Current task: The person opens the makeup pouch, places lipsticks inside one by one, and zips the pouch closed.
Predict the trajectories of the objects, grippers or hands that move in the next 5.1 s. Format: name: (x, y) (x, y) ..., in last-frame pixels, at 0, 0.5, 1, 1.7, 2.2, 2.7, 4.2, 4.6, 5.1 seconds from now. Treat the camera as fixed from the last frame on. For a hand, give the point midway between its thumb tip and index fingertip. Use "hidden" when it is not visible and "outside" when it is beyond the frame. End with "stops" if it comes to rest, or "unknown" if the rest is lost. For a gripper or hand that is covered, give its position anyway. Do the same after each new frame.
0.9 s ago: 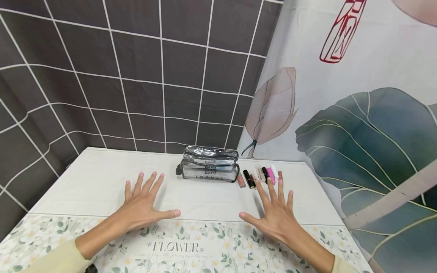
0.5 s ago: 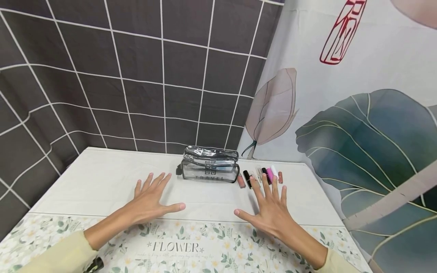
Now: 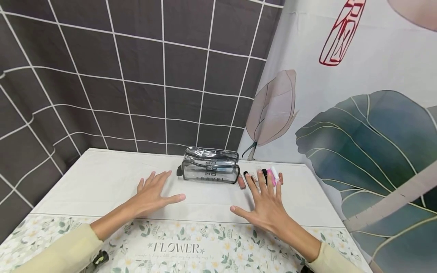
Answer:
clear makeup pouch with black trim: (210, 166) (210, 166) (210, 166) (210, 166) (210, 166) (211, 165) (213, 157) stops
left hand: (179, 183) (181, 180) (183, 175) (188, 172) (190, 172) (188, 169) (197, 153) (199, 149) (204, 146)
right hand: (243, 191) (239, 187) (237, 182) (236, 181) unknown

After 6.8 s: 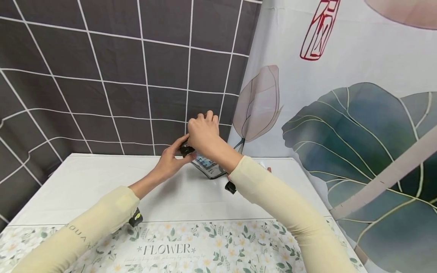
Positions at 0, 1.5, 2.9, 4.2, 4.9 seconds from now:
clear makeup pouch with black trim: (203, 158) (204, 154) (197, 158) (196, 163) (196, 165)
left hand: (193, 145) (188, 148) (174, 157) (176, 167) (178, 171)
right hand: (194, 138) (208, 134) (230, 151) (230, 164) (229, 169)

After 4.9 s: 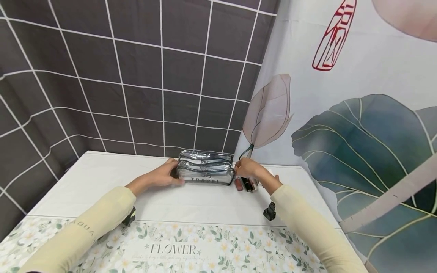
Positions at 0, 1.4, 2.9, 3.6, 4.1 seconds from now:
left hand: (187, 173) (193, 159) stops
right hand: (238, 174) (252, 170) (283, 181) (283, 183) (286, 175)

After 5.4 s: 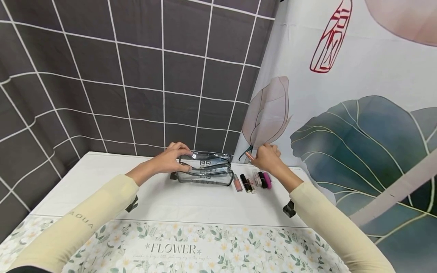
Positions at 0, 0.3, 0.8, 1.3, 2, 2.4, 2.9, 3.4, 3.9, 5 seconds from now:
slim brownish-pink lipstick: (251, 157) (245, 154) (233, 152) (220, 154) (211, 159) (211, 162) (205, 183) stops
right hand: (258, 164) (251, 161) (240, 158) (228, 159) (217, 163) (215, 164) (221, 161) (232, 158) (243, 163) (268, 173)

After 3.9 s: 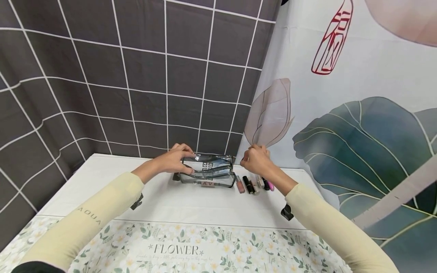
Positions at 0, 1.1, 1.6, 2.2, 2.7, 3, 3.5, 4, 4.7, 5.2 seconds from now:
white lipstick tube: hidden hidden hidden (274, 179) (274, 180) (274, 180) (274, 178) (272, 168) (255, 158) (243, 153)
right hand: (245, 164) (270, 174) (275, 177) (279, 178) (282, 180) (284, 182) (284, 181) (280, 174) (265, 166) (252, 160)

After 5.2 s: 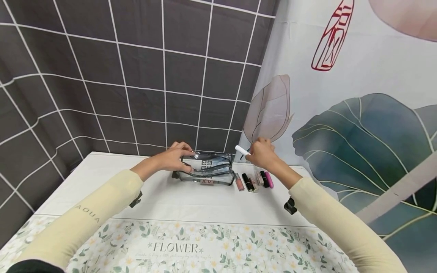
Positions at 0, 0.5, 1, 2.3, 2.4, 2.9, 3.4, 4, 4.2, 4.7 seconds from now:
white lipstick tube: (242, 151) (225, 151) (216, 155) (208, 167) hidden hidden hidden hidden hidden hidden
right hand: (251, 158) (234, 157) (225, 158) (216, 166) (216, 166) (227, 158) (242, 159) (262, 168) (265, 171) (272, 175)

